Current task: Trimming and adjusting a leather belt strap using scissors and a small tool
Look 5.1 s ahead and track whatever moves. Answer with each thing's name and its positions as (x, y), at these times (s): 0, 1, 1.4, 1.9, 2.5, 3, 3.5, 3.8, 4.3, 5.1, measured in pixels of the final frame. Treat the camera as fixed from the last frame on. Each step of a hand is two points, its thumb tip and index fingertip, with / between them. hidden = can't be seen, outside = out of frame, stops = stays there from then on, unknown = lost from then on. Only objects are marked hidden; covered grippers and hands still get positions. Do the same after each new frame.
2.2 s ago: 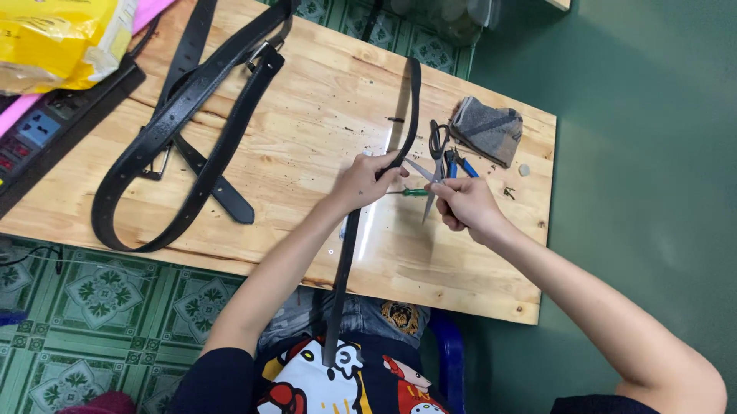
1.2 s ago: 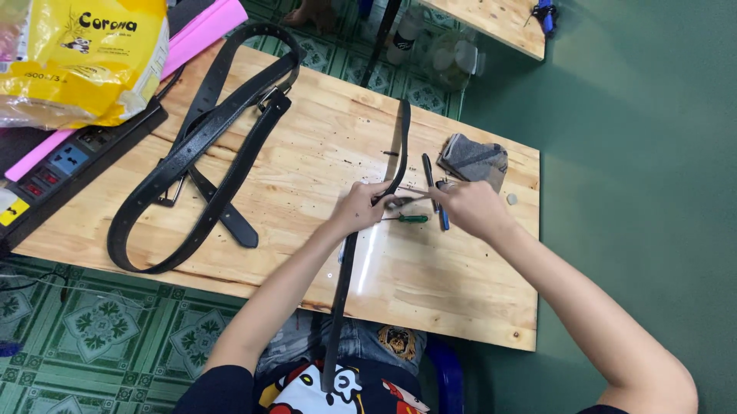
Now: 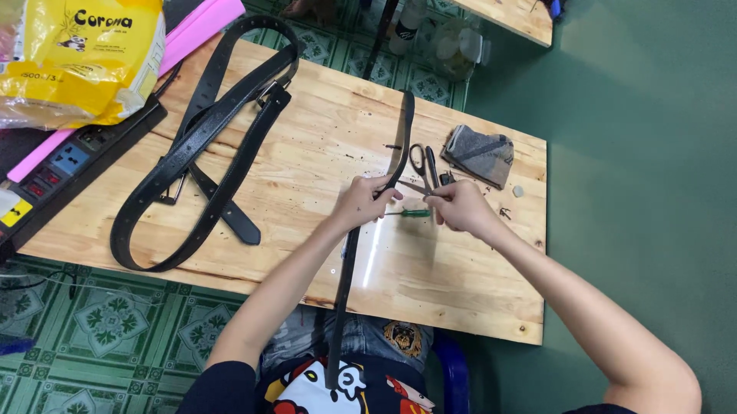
left hand: (392, 191)/(402, 177) (389, 188)/(399, 176) (382, 162)/(392, 156) (374, 165)/(384, 160) (374, 165)/(382, 164) (383, 162)/(376, 168) (372, 162)/(371, 168) (376, 164)/(376, 168) (374, 166)/(375, 166) (392, 195)/(386, 169)
right hand: (429, 201)/(426, 209) (427, 196)/(425, 206) (421, 196)/(421, 196) (437, 200)/(423, 196) (423, 204)/(414, 197) (422, 203)/(414, 192) (416, 205)/(409, 196) (417, 205)/(409, 195) (418, 205)/(411, 195) (426, 200)/(419, 195)

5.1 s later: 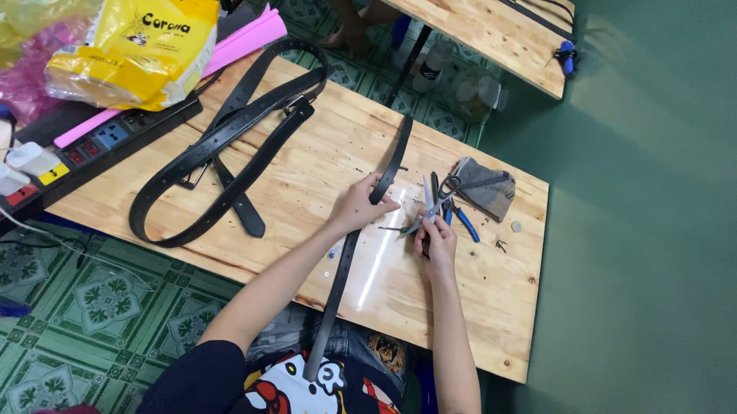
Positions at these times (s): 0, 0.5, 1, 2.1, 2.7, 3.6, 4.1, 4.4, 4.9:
black-handled scissors: (431, 212) (427, 213) (419, 216) (418, 216) (439, 217) (417, 223) (407, 222) stops
left hand: (392, 206)/(390, 182) (389, 185)/(393, 186) (384, 183)/(384, 194) (392, 193)/(390, 199) (388, 185)/(388, 198) (388, 187)/(388, 176) (389, 189)/(391, 184) stops
right hand: (424, 218)/(419, 213) (424, 218)/(417, 211) (417, 222)/(409, 217) (417, 221)/(408, 215) (440, 221)/(428, 220) (415, 224)/(418, 213) (406, 224)/(407, 215) stops

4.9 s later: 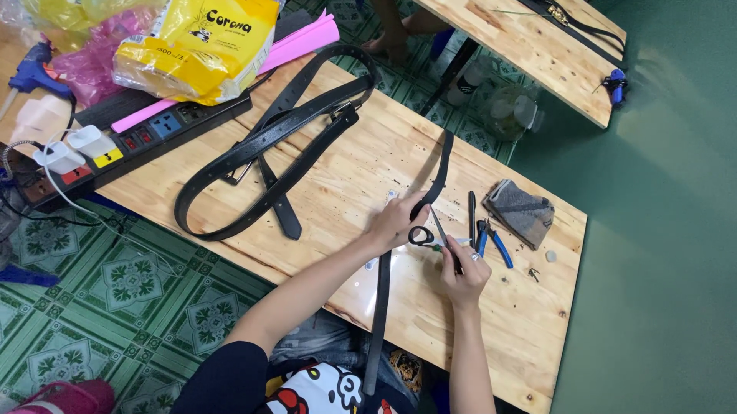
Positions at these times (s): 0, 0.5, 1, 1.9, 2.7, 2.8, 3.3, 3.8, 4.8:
black-handled scissors: (446, 243) (446, 241) (448, 241) (480, 247) (477, 241) (475, 236) (474, 238) (451, 240) (436, 232)
left hand: (431, 206)/(432, 202) (430, 210)/(434, 202) (429, 208)/(432, 202) (431, 210)/(434, 200) (429, 207)/(432, 201) (428, 208)/(433, 203) (429, 209)/(435, 202) (439, 212)/(437, 186) (435, 206)/(427, 182)
right hand: (445, 245)/(445, 236) (445, 244)/(446, 235) (447, 245)/(449, 237) (480, 249)/(499, 230) (491, 255)/(485, 218) (494, 256)/(486, 218) (489, 248)/(495, 219) (448, 260)/(462, 218) (448, 244)/(442, 227)

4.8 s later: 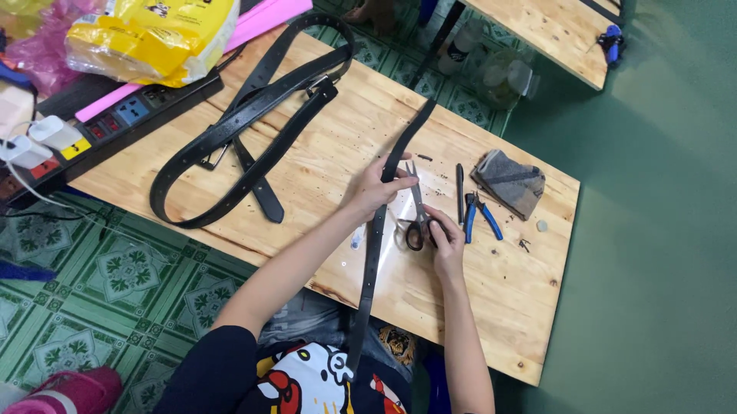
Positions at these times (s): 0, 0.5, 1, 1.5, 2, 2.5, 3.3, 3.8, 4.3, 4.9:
black-handled scissors: (419, 208) (420, 207) (417, 209) (412, 218) (430, 211) (453, 212) (447, 219) (443, 218) (455, 217) (449, 214)
left hand: (417, 182)/(409, 157) (421, 183)/(418, 159) (420, 184)/(423, 157) (414, 191)/(428, 162) (409, 167)/(424, 163) (399, 167)/(419, 165) (400, 171)/(421, 168) (405, 174)/(420, 169) stops
right hand: (432, 220)/(425, 203) (420, 222)/(424, 212) (419, 223)/(419, 214) (412, 229)/(407, 212) (430, 230)/(426, 203) (452, 223)/(445, 201) (446, 224)/(443, 212) (439, 222)/(440, 210) (450, 217)/(445, 216) (457, 222)/(448, 207)

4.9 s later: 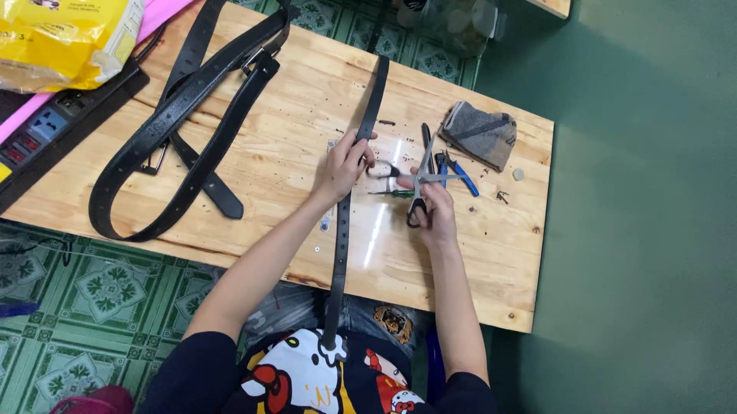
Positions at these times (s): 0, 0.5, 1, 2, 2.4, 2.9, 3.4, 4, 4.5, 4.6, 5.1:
black-handled scissors: (419, 178) (415, 170) (421, 168) (434, 176) (422, 178) (419, 173) (422, 175) (419, 175) (406, 184) stops
left hand: (365, 140)/(378, 138) (365, 148)/(376, 138) (361, 154)/(376, 140) (363, 156)/(379, 142) (373, 154)/(381, 140) (391, 181)/(387, 141) (392, 183)/(387, 144) (375, 154)/(392, 139) (376, 151)/(389, 138) stops
right hand: (428, 185)/(417, 171) (413, 202)/(416, 159) (417, 188)/(427, 158) (434, 178)/(429, 167) (412, 186)/(415, 171) (412, 181)/(435, 172) (422, 179)/(437, 184) (420, 177)/(422, 170) (408, 184)/(401, 183) stops

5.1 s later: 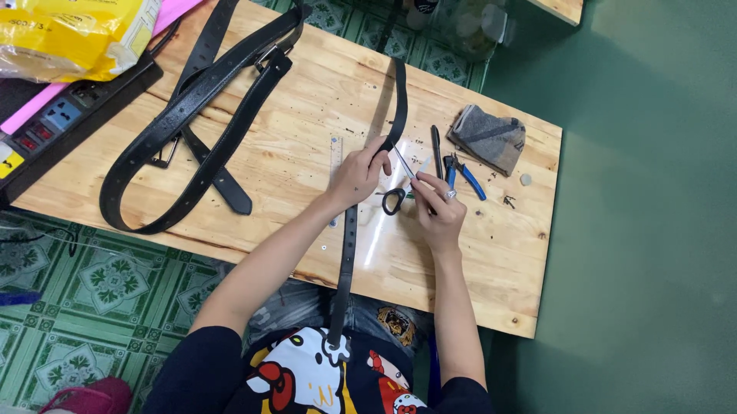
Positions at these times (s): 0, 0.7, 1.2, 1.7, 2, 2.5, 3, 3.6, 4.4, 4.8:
black leather strap without buckle: (351, 210) (349, 208) (366, 212) (366, 209) stops
left hand: (383, 152)/(395, 141) (389, 166)/(400, 158) (389, 177)/(403, 156) (388, 169)/(403, 152) (390, 174)/(404, 154) (390, 172)/(405, 150) stops
right hand: (418, 186)/(411, 182) (434, 191)/(421, 193) (432, 199)/(420, 194) (417, 192)/(410, 181) (436, 191)/(424, 189) (425, 188)/(413, 182) (421, 185)/(415, 178) (424, 176)/(414, 172) (422, 178)/(418, 178) (415, 180)/(413, 169)

